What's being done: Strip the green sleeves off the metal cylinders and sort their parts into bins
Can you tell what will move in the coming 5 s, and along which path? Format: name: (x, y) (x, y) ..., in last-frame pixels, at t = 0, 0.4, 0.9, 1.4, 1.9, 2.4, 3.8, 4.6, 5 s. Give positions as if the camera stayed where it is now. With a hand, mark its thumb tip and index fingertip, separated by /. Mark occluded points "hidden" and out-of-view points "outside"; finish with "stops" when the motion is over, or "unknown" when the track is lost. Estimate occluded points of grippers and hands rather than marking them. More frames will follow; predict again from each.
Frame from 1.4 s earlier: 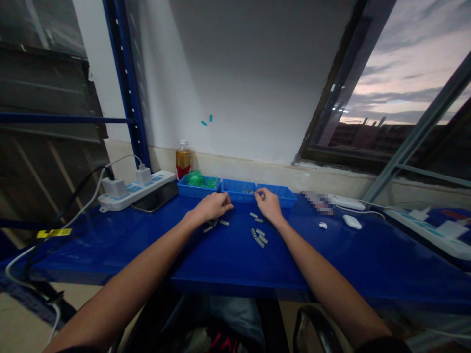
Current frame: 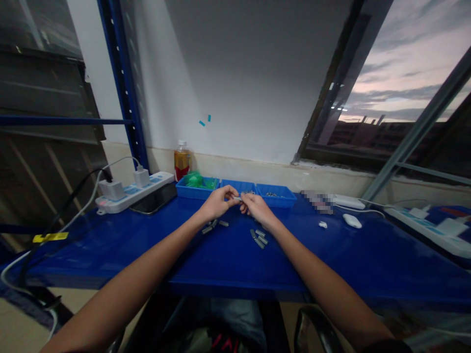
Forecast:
small metal cylinder: (238, 199) (237, 200) (236, 197) (236, 192) (233, 196) (237, 195) (251, 183) hidden hidden
small metal cylinder: hidden hidden hidden hidden hidden hidden (212, 211) (227, 196) (226, 198)
left hand: (239, 201)/(237, 197) (237, 192)/(234, 203) (240, 197)/(236, 191) (236, 192)/(235, 194) (231, 197)/(235, 198) (234, 192)/(234, 205) (210, 207)/(211, 209) (225, 196)/(227, 198) (224, 198)/(226, 195)
right hand: (239, 193)/(241, 205) (238, 200)/(240, 199) (238, 193)/(240, 203) (236, 193)/(237, 196) (236, 192)/(235, 204) (238, 198)/(235, 196) (252, 186)/(252, 186) (231, 197)/(231, 203) (231, 200)/(231, 204)

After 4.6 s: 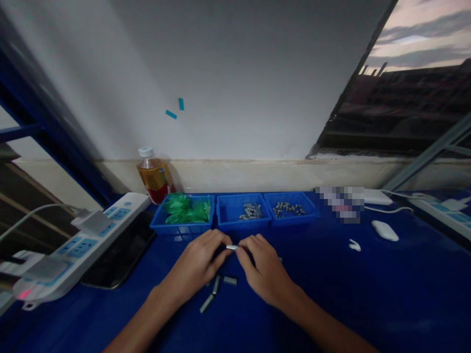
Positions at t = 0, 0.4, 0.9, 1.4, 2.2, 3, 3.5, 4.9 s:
small metal cylinder: (232, 247) (231, 254) (231, 254) (234, 257) (235, 258) hidden hidden hidden
small metal cylinder: hidden hidden hidden hidden hidden (203, 278) hidden (241, 256)
left hand: (229, 250)/(232, 250) (228, 257)/(230, 248) (233, 258)/(233, 260) (229, 252)/(230, 267) (230, 253)/(229, 268) (197, 281)/(204, 273) (222, 267)/(225, 274) (240, 259)/(240, 253)
right hand: (239, 250)/(239, 257) (239, 256)/(240, 263) (237, 256)/(237, 263) (238, 263)/(236, 265) (236, 263)/(236, 265) (262, 217)/(268, 209) (230, 263)/(231, 279) (248, 244)/(242, 257)

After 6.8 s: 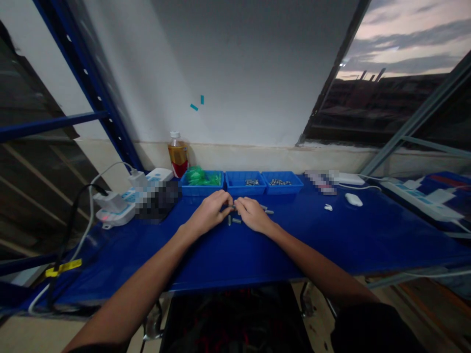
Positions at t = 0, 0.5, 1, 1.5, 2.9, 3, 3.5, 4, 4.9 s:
small metal cylinder: (229, 221) (229, 221) (229, 221) (230, 218) (237, 201) (237, 201) (243, 196) hidden hidden
small metal cylinder: (236, 221) (236, 221) (236, 221) (236, 221) (236, 221) (236, 221) (236, 221) (241, 207) (238, 205)
left hand: (232, 207)/(231, 207) (235, 199)/(233, 205) (235, 203)/(238, 202) (229, 216)/(233, 217) (235, 194)/(234, 206) (236, 195)/(233, 205) (239, 205)/(237, 204) (236, 205)/(237, 205) (237, 201)/(238, 206)
right hand: (235, 203)/(239, 214) (237, 204)/(236, 202) (240, 198)/(240, 208) (262, 180)/(265, 176) (242, 200)/(238, 196) (240, 201)/(236, 196) (247, 193)/(246, 195) (253, 185)/(252, 187) (240, 201)/(241, 207)

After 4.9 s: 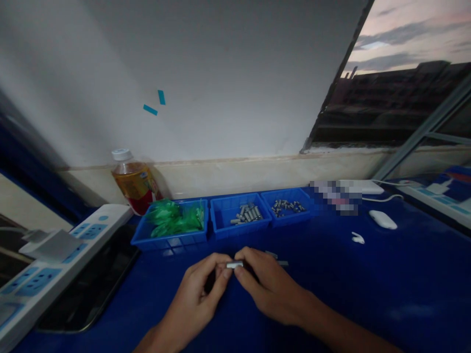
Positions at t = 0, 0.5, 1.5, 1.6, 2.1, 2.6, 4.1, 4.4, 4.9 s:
small metal cylinder: (234, 265) (252, 234) hidden hidden hidden hidden hidden hidden hidden
small metal cylinder: (285, 304) (285, 304) (237, 268) (234, 268) (238, 267) (266, 218) hidden hidden hidden
small metal cylinder: (272, 255) (272, 255) (272, 255) (272, 255) (272, 255) (272, 255) (245, 249) (259, 222) hidden
small metal cylinder: (283, 263) (283, 263) (283, 263) (283, 263) (283, 263) (283, 263) (283, 263) (283, 263) (263, 255)
left hand: (231, 270)/(234, 273) (235, 274)/(240, 258) (235, 285)/(232, 278) (235, 286)/(231, 278) (237, 277)/(234, 280) (267, 275)/(263, 243) (243, 263)/(240, 251) (263, 270)/(257, 250) (266, 277)/(267, 269)
right hand: (236, 270)/(239, 277) (254, 236)/(256, 241) (242, 269)/(247, 286) (239, 269)/(244, 288) (242, 279)/(243, 277) (267, 221)/(267, 227) (251, 256)/(254, 266) (265, 228)/(265, 229) (279, 223)/(276, 222)

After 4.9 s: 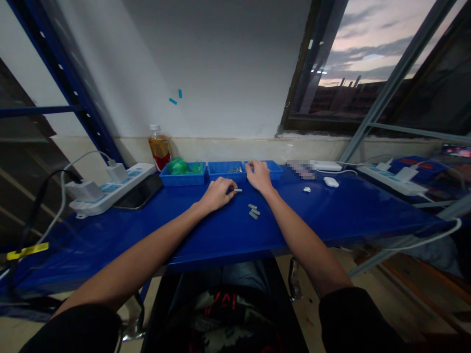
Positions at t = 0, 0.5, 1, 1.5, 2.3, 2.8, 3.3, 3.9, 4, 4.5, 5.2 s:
small metal cylinder: (238, 190) (224, 175) (225, 176) (241, 167) hidden hidden hidden hidden hidden hidden hidden
small metal cylinder: (252, 206) (252, 206) (252, 206) (240, 202) (222, 195) (224, 193) (221, 197) hidden hidden hidden hidden
small metal cylinder: (255, 211) (255, 211) (255, 211) hidden hidden hidden hidden (224, 196) (222, 191) stops
left hand: (235, 192)/(236, 190) (222, 178)/(224, 173) (225, 176)/(224, 174) (253, 211)/(259, 201) (220, 189)/(223, 190) (219, 184)/(222, 184) (220, 188)/(219, 188) (221, 188)/(223, 189) (218, 186)/(219, 187) (220, 184)/(220, 184) (222, 187)/(222, 184)
right hand: (245, 165)/(246, 168) (226, 175)/(229, 180) (227, 172)/(227, 180) (241, 163)/(245, 162) (228, 187)/(228, 190) (224, 186)/(224, 187) (224, 187)/(224, 189) (230, 176)/(231, 176) (226, 181)/(227, 185) (224, 184)/(223, 186) (226, 178)/(227, 181)

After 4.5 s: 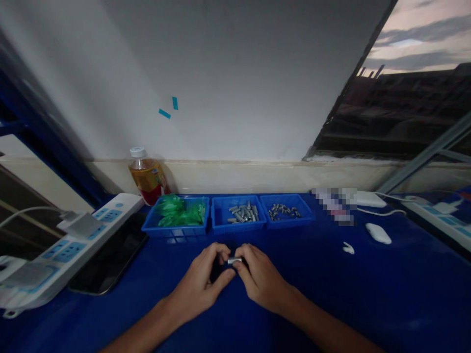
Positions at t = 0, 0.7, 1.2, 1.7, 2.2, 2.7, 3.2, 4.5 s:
small metal cylinder: (234, 260) (234, 255) (247, 210) hidden hidden hidden hidden hidden
small metal cylinder: hidden hidden (249, 268) (237, 239) (234, 229) (234, 230) (233, 228) (231, 227)
left hand: (231, 268)/(231, 262) (234, 269)/(233, 259) (249, 273)/(250, 272) (236, 256)/(233, 257) (234, 250)/(232, 261) (235, 251)/(231, 260) (236, 253)/(234, 246) (234, 253)/(231, 249)
right hand: (237, 263)/(235, 267) (241, 254)/(242, 259) (251, 214)/(255, 210) (237, 244)/(236, 257) (238, 244)/(238, 251) (236, 252)/(237, 250) (237, 248)/(238, 255) (235, 248)/(237, 251)

